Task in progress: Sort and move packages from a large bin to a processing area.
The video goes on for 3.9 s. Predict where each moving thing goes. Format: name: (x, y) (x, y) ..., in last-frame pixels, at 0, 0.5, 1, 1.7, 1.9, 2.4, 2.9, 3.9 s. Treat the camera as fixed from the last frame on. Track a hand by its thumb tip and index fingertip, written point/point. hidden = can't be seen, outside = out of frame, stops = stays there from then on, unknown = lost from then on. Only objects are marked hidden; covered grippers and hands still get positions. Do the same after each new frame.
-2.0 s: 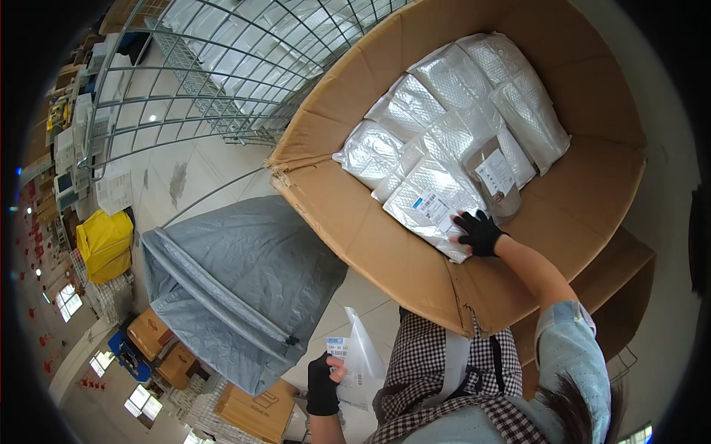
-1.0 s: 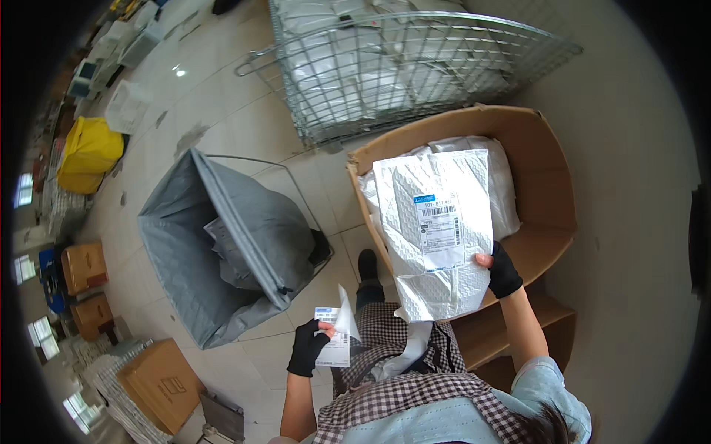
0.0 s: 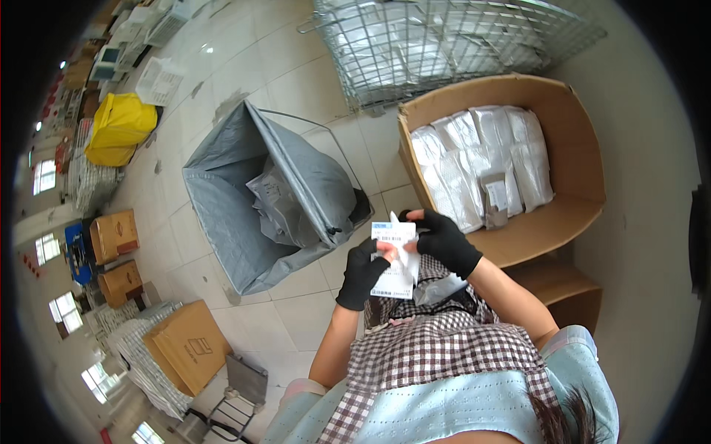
stack of shipping labels: (393, 260) (388, 238) (410, 248) (410, 243) (416, 237) (428, 242) (468, 248) (383, 296)
left hand: (392, 252)/(393, 252) (385, 232)/(389, 217) (407, 237)/(416, 225) (404, 237)/(419, 225) (412, 238)/(429, 223) (392, 234)/(432, 215) (453, 257)/(459, 221) (394, 310)/(373, 288)
right hand: (410, 247)/(410, 220) (435, 293)/(431, 282) (430, 286)/(436, 272) (436, 270)/(441, 263) (450, 264)/(449, 259) (461, 249)/(454, 233) (487, 236)/(480, 223) (449, 188)/(450, 184)

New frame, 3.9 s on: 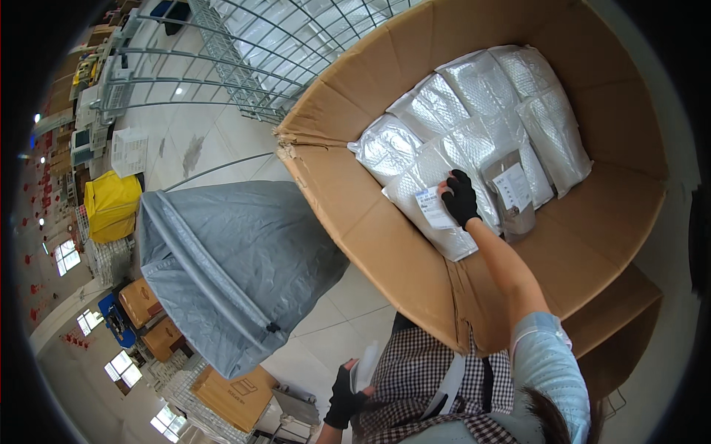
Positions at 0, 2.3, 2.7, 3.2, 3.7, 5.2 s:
stack of shipping labels: (363, 370) (291, 407) (277, 373) (333, 357) (297, 358) (338, 363)
white bubble mailer: (435, 205) (169, 360) hidden hidden hidden hidden
white bubble mailer: hidden (459, 190) (459, 190) (459, 190) (459, 190) (430, 190)
left hand: (376, 387)/(353, 360) (297, 435)/(277, 369) (244, 362)/(261, 329) (312, 338)/(330, 307) (283, 357)/(291, 329) (330, 371)/(350, 334)
right hand: (443, 190)/(444, 184) (284, 406)/(307, 393) (383, 402)/(330, 354) (404, 386)/(396, 384) (454, 153)/(451, 145) (432, 167)/(438, 168)

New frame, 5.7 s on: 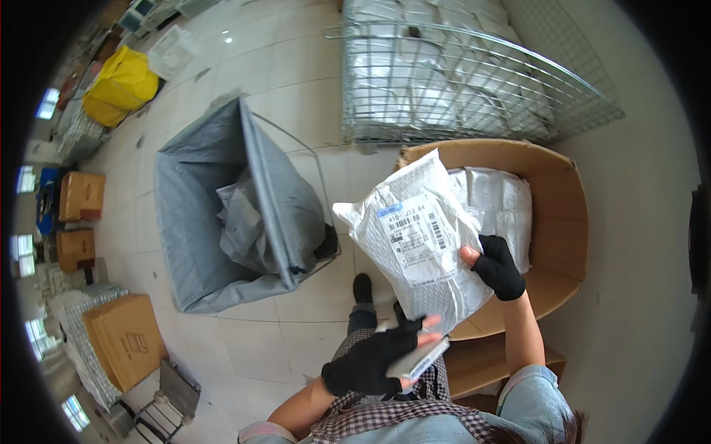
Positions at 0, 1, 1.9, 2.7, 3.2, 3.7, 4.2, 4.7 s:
stack of shipping labels: (418, 359) (359, 314) (429, 292) (332, 350) (330, 343) (330, 346) (373, 337) (450, 351)
white bubble mailer: hidden (454, 241) (454, 241) (454, 241) (454, 241) (454, 241) (453, 252) (486, 265)
left hand: (417, 373)/(440, 329) (326, 296)/(340, 262) (433, 306)/(435, 271) (334, 370)/(331, 352) (335, 365)/(331, 351) (340, 360)/(331, 347) (368, 362)/(364, 327) (432, 361)/(472, 312)
right hand: (464, 252)/(457, 251) (387, 321)/(389, 317) (458, 290)/(455, 282) (476, 242)/(472, 242) (455, 244)/(459, 237) (456, 237)/(472, 234) (464, 253)/(459, 258) (511, 277)/(492, 277)

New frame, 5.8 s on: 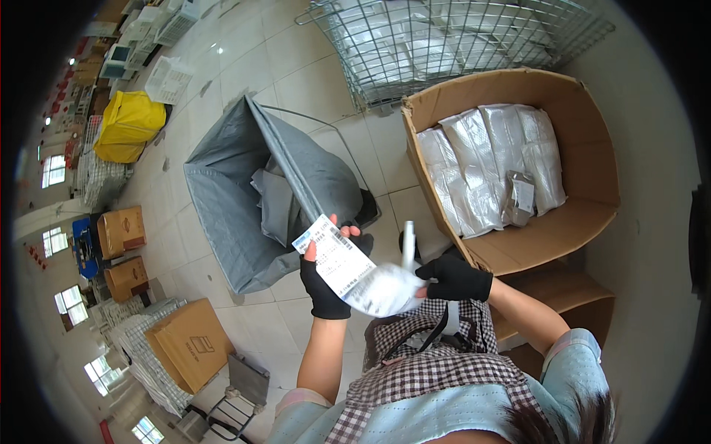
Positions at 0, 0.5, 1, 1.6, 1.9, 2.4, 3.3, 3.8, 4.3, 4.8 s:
stack of shipping labels: (337, 260) (416, 236) (360, 252) (361, 254) (351, 263) (420, 265) (433, 324) (341, 251) (418, 229) (465, 220)
white bubble mailer: (472, 153) (472, 153) (472, 153) (472, 153) (467, 160) (476, 179) (358, 190) (278, 209) (278, 209) hidden
left hand: (309, 243)/(335, 216) (403, 225)/(423, 207) (359, 252)/(362, 228) (363, 255)/(358, 243) (351, 263)/(351, 249) (423, 280)/(422, 247) (433, 338)/(445, 291) (321, 241)/(323, 208) (410, 262)/(426, 199) (464, 232)/(466, 204)
right hand: (423, 299)/(413, 282) (460, 270)/(454, 261) (493, 149)/(494, 145) (453, 150)/(458, 129) (473, 159)/(490, 149) (499, 174)/(493, 169) (381, 206)/(373, 188) (396, 271)/(410, 270) (462, 241)/(445, 219) (557, 157)/(549, 156)

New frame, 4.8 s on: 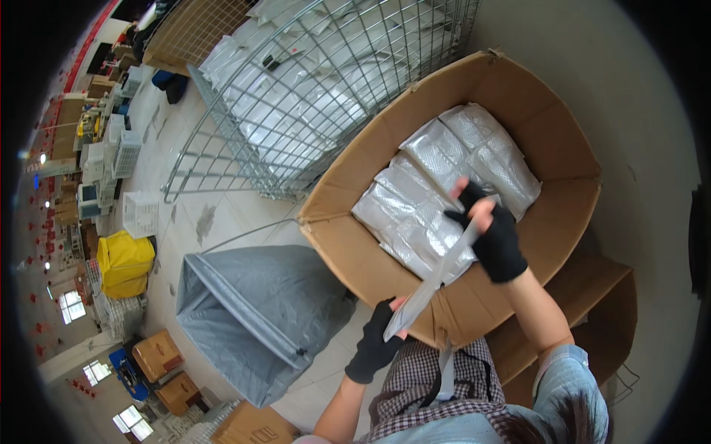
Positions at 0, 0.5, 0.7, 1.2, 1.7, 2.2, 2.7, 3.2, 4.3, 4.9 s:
stack of shipping labels: (402, 319) (407, 327) (406, 327) (395, 327) (422, 331) (407, 380) (308, 406) (292, 374) (374, 302) (375, 302)
white bubble mailer: (439, 158) (439, 158) (439, 158) (443, 164) (435, 197) (356, 297) (207, 373) (224, 363) hidden hidden
left hand: (404, 331)/(399, 300) (399, 346)/(390, 318) (402, 332)/(395, 311) (391, 341)/(386, 312) (417, 357)/(412, 317) (397, 390)/(393, 352) (333, 426)/(301, 386) (263, 366)/(278, 340) (375, 304)/(372, 288) (376, 306)/(378, 289)
right hand: (479, 212)/(470, 215) (445, 153)/(451, 142) (440, 154)/(448, 139) (434, 192)/(430, 195) (452, 210)/(447, 203) (411, 316)/(403, 288) (280, 379)/(311, 388) (351, 390)/(329, 372) (515, 176)/(523, 169) (512, 199)/(530, 198)

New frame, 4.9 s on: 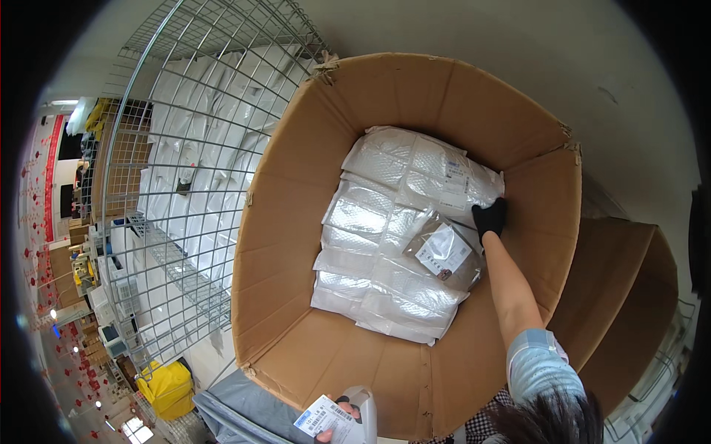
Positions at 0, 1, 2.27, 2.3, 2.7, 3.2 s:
stack of shipping labels: (330, 423) outside outside outside (364, 423) (371, 400)
white bubble mailer: (455, 181) outside outside outside hidden hidden
left hand: (326, 431)/(335, 404) outside outside outside (367, 436)/(353, 414) (376, 425)/(357, 404)
right hand: (476, 207)/(497, 192) outside/(349, 415) outside outside (428, 227)/(417, 225) (412, 158)/(417, 139)

